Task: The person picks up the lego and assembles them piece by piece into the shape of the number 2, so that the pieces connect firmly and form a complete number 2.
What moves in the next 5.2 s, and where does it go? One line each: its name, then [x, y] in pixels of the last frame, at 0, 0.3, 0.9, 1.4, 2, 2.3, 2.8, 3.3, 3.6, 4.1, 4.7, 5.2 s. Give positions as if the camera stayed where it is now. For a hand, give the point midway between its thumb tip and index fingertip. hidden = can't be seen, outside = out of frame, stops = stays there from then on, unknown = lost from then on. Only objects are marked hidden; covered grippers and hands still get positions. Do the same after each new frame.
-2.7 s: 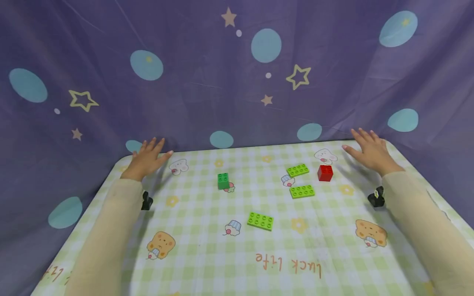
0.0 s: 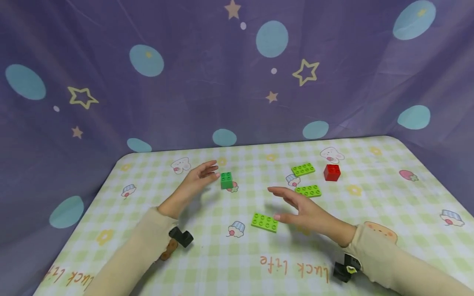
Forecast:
dark green square lego brick: [227, 180] [227, 180] [227, 180] [227, 180] [226, 180] [227, 180] [227, 179] [232, 182] [239, 190] [252, 209] [256, 215] [257, 216]
left hand: [212, 168] [213, 172] [218, 177] [219, 178] [220, 179] [220, 179] [220, 180] [225, 182] [233, 190] [245, 209] [250, 215] [252, 216]
right hand: [265, 202] [265, 209] [263, 219] stops

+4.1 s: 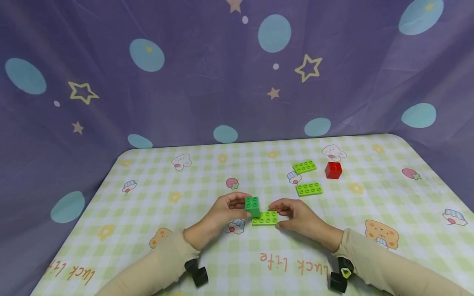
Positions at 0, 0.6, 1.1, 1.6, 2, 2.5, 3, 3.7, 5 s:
left hand: [245, 206] [250, 212] [252, 213] stops

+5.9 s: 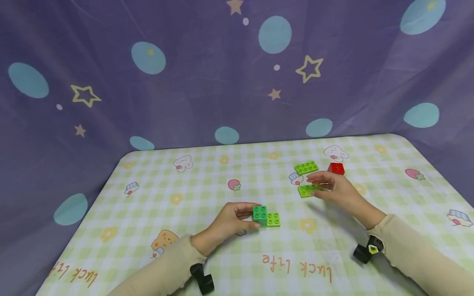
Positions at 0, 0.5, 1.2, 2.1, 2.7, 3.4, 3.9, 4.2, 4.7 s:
lime green flat lego plate: [309, 191] [309, 191] [311, 190] [311, 190] [311, 189] [305, 188] [294, 190] [287, 195] [274, 203]
right hand: [302, 185] [307, 181] [308, 187] [310, 187] [310, 188] [306, 187] [295, 190] [289, 194] [277, 203]

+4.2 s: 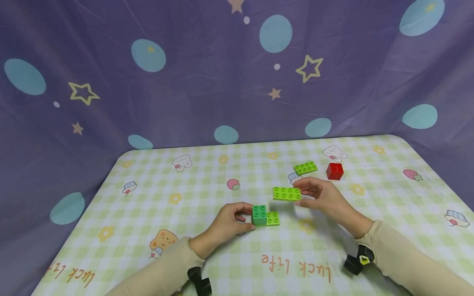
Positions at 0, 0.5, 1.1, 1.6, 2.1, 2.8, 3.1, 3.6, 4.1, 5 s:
lime green flat lego plate: [287, 194] [274, 203] [268, 207] stops
left hand: [250, 219] [251, 219] [251, 218] [251, 217] [252, 217] [254, 211] stops
right hand: [288, 194] [276, 202] [270, 206] stops

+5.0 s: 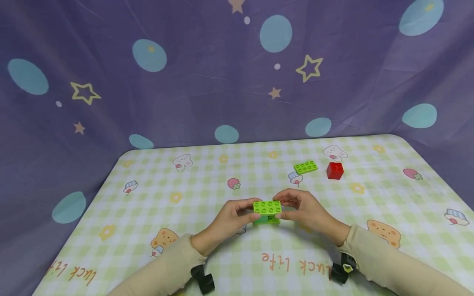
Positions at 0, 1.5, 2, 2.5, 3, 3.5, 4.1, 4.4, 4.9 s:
red square lego brick: [335, 170] [335, 170] [335, 170] [335, 170] [335, 170] [334, 170] [334, 170] [334, 169] [324, 168]
right hand: [268, 207] [280, 204] [317, 175] [334, 160] [332, 161] [328, 166] [330, 169] [329, 168] [320, 167]

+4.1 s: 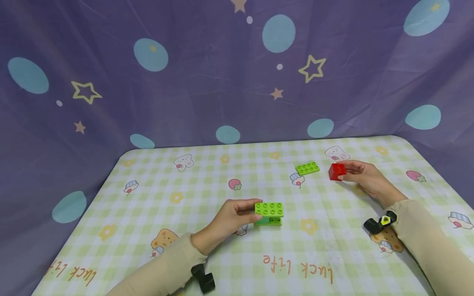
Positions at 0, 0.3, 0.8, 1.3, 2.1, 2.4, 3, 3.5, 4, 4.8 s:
red square lego brick: [337, 172] [337, 171] [327, 170] [311, 177] [286, 196] [280, 201] [277, 203] stops
right hand: [332, 171] [331, 170] [322, 168] [307, 176] [280, 196] [275, 201] [271, 203] stops

